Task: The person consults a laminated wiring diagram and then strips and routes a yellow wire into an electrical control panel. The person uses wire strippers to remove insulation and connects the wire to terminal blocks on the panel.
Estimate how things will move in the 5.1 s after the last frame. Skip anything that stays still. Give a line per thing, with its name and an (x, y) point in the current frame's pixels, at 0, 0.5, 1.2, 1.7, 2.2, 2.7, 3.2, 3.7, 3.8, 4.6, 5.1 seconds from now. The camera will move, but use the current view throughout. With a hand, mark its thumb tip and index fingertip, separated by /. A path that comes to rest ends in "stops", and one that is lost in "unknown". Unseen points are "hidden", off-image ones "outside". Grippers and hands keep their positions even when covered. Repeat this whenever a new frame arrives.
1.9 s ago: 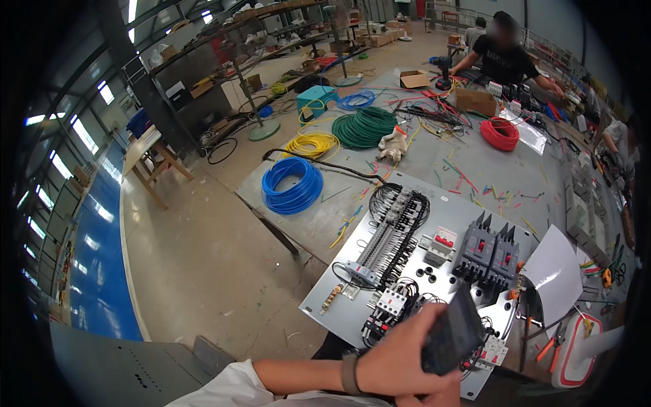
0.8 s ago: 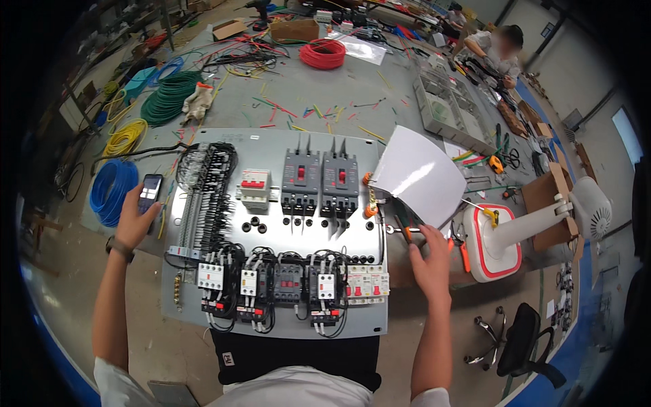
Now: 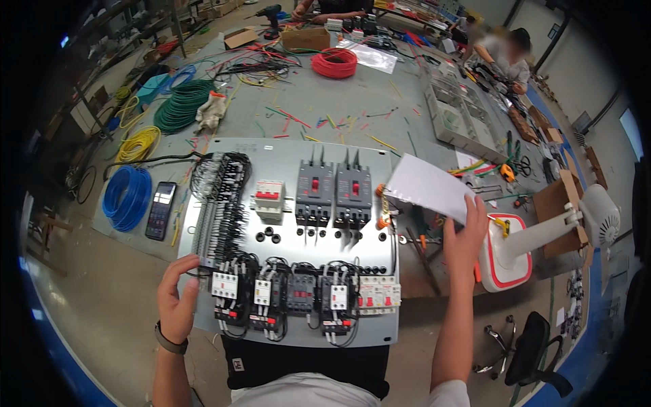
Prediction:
laminated wiring diagram: (431, 187) (442, 199) stops
electrical control panel: (290, 240) (293, 242) (295, 249) (303, 253) (299, 252) (309, 251) (309, 241) (310, 243) (309, 245) (311, 240) (302, 247)
yellow wire coil: (137, 146) (137, 146) (137, 146) (137, 146) (137, 146) (137, 146) (137, 146) (137, 146) (137, 146) (137, 146) (146, 134)
left hand: (196, 282)/(193, 260) (181, 289)/(187, 289) (182, 290)/(186, 295) (184, 291)/(190, 291) (187, 293)/(191, 291) (191, 294)/(191, 285) (152, 236)/(154, 230) (195, 254)/(194, 239) (210, 258)/(208, 237) (146, 184)/(146, 178) (132, 145)/(132, 136)
right hand: (455, 219)/(469, 197) (410, 310)/(403, 313) (398, 321)/(385, 328) (404, 326)/(393, 325) (402, 322)/(392, 318) (411, 321)/(405, 316) (411, 315)/(412, 311) (416, 307)/(421, 298) (414, 306)/(418, 299) (428, 294)/(433, 286) (414, 290)/(413, 284)

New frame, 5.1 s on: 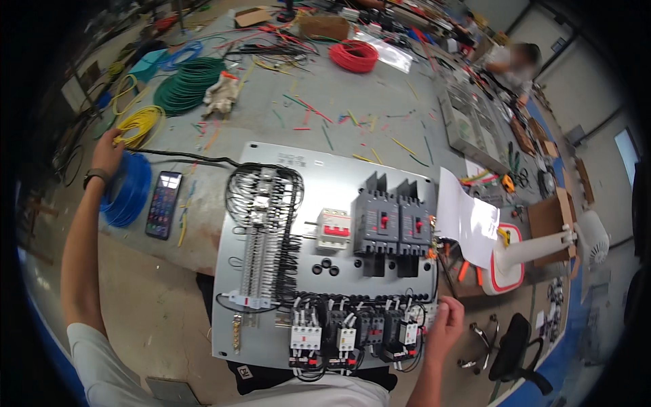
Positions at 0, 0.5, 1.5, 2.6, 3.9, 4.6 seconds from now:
left hand: (120, 141)/(119, 130) (129, 143)/(129, 131) (111, 129)/(107, 129) (121, 168)/(120, 168) (124, 169)/(119, 175) (117, 173)/(114, 173)
right hand: (444, 306)/(442, 300) (438, 314)/(437, 307) (438, 313)/(435, 308) (439, 312)/(437, 306) (462, 295)/(458, 286) (451, 273)/(446, 260)

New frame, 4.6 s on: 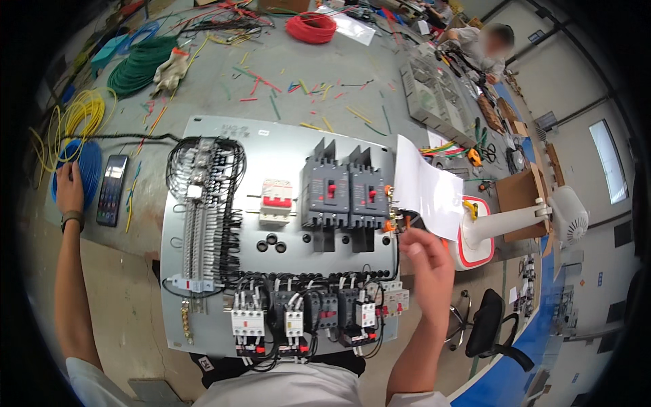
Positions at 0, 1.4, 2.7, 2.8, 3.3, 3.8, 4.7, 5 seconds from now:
laminated wiring diagram: (427, 193) (314, 193) (397, 264) (400, 266) (414, 265) (418, 259) stops
right hand: (412, 246)/(407, 233) (348, 270)/(346, 250) (453, 264)/(436, 263) (452, 263)/(436, 262) (459, 260)/(447, 250) (467, 224)/(453, 240) (474, 221)/(459, 238) (474, 222)/(459, 240)

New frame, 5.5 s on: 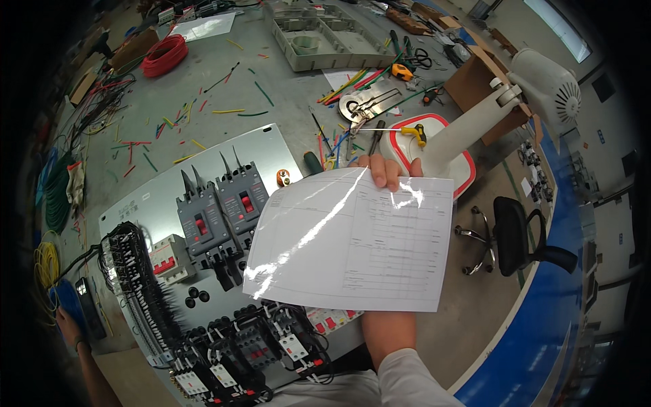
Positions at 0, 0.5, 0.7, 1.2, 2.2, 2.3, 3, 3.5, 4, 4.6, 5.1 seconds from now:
laminated wiring diagram: (352, 242) (350, 242) (349, 242) (347, 242) (353, 245) (352, 241) (370, 240) (343, 242) (333, 246) (333, 250) (357, 228)
left hand: (60, 302)/(57, 303) (59, 304)/(56, 304) (58, 304)/(56, 303) (58, 304)/(56, 304) (62, 304)/(63, 306) (62, 305)/(63, 307) (102, 335)/(92, 322) (216, 392)/(179, 343) (217, 397)/(183, 345) (207, 395)/(183, 338) (215, 405)/(187, 360)
right hand: (411, 153)/(398, 194) (413, 155)/(399, 193) (413, 157)/(397, 195) (411, 154)/(397, 193) (402, 168)/(389, 192) (407, 170)/(389, 186) (455, 203)/(417, 183) (428, 254)/(412, 226) (411, 247)/(417, 225) (411, 243)/(416, 224) (420, 226)/(412, 213)

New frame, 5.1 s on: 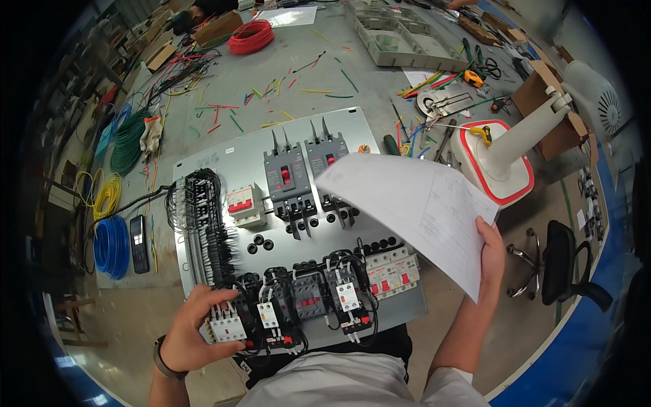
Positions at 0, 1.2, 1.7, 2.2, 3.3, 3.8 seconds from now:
laminated wiring diagram: (422, 212) (449, 185) (445, 190) (437, 202) (420, 210) (420, 213)
white auxiliary contact block: (227, 328) (288, 306) (252, 333) (241, 326) (227, 325) (227, 325)
left hand: (243, 349)/(234, 296) (342, 381)/(328, 348) (280, 370)/(254, 325) (244, 330)/(237, 296) (210, 325)/(207, 295) outside
right hand: (479, 217)/(472, 206) (492, 212)/(476, 204) (492, 214)/(477, 206) (491, 220)/(475, 210) (472, 233)/(478, 212) (481, 225)/(482, 213)

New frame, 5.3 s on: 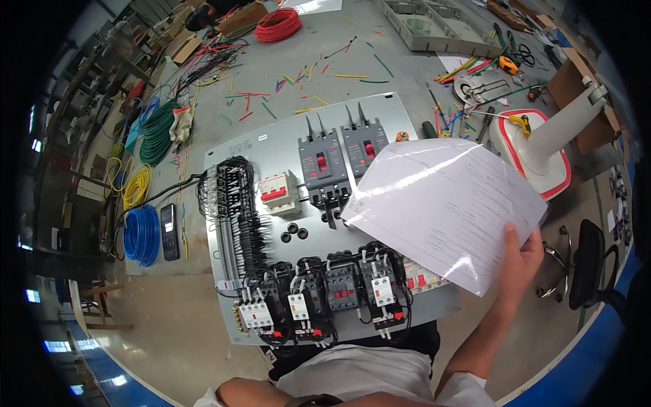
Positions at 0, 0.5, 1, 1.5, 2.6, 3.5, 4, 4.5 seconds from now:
laminated wiring diagram: (445, 209) (453, 214) (465, 199) (453, 171) hidden (449, 168) (446, 176) (447, 180)
yellow wire coil: (136, 187) (136, 187) (136, 187) (136, 187) (131, 175) (170, 166) (158, 175) (171, 165)
left hand: outside outside (151, 284)/(164, 286) (136, 213)/(138, 211) (138, 179)/(138, 181) (174, 197)/(173, 185) (164, 207)/(167, 199) (171, 187)/(164, 198)
right hand: (511, 224)/(517, 209) (515, 232)/(526, 210) (519, 219)/(530, 202) (523, 210)/(538, 190) (511, 208)/(527, 192) (504, 217)/(519, 196) (506, 220)/(520, 198) (500, 225)/(513, 201)

